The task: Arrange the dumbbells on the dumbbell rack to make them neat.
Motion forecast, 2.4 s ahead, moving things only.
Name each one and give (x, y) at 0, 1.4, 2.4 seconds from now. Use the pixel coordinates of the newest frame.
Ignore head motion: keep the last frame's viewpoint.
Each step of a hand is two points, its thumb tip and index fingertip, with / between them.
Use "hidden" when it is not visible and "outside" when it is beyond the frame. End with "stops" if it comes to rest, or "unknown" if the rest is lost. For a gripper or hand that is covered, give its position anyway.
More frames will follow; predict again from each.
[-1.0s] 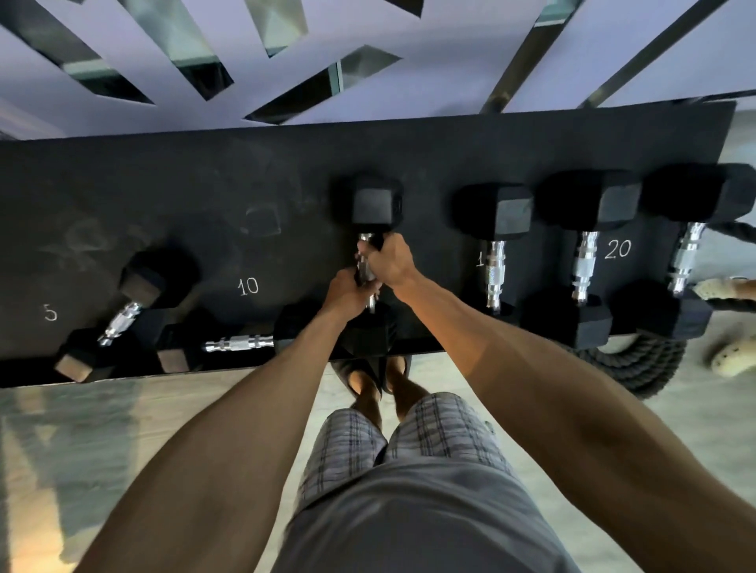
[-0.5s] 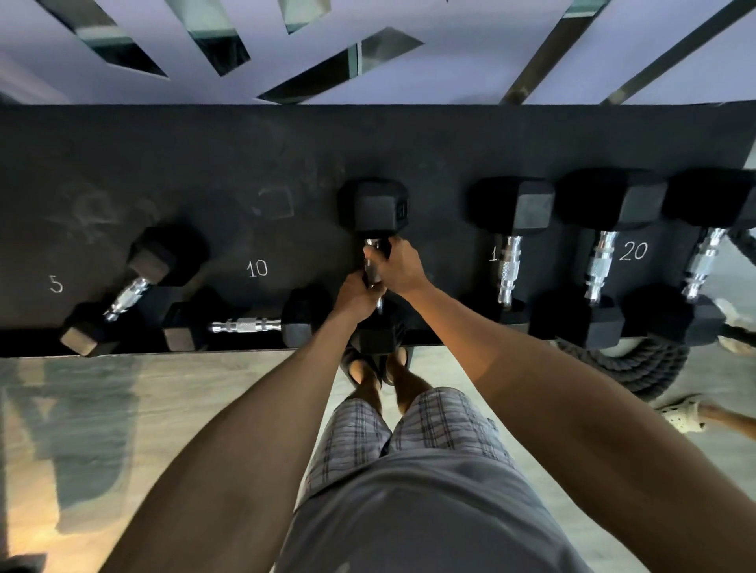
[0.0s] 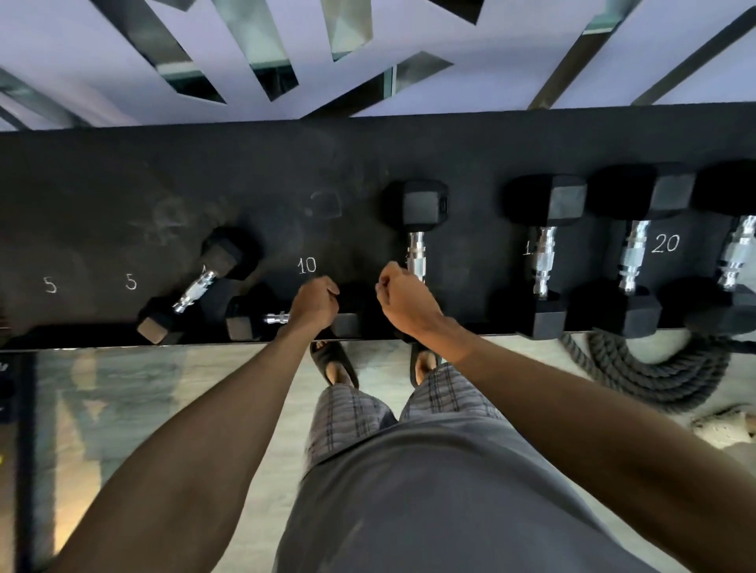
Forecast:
small black hex dumbbell: (295, 318) (297, 268) (283, 272)
left hand: (327, 298)/(338, 296) (310, 269)/(311, 261) (207, 294)/(201, 282)
right hand: (381, 283)/(386, 282) (288, 240)/(285, 189) (205, 275)/(234, 242)

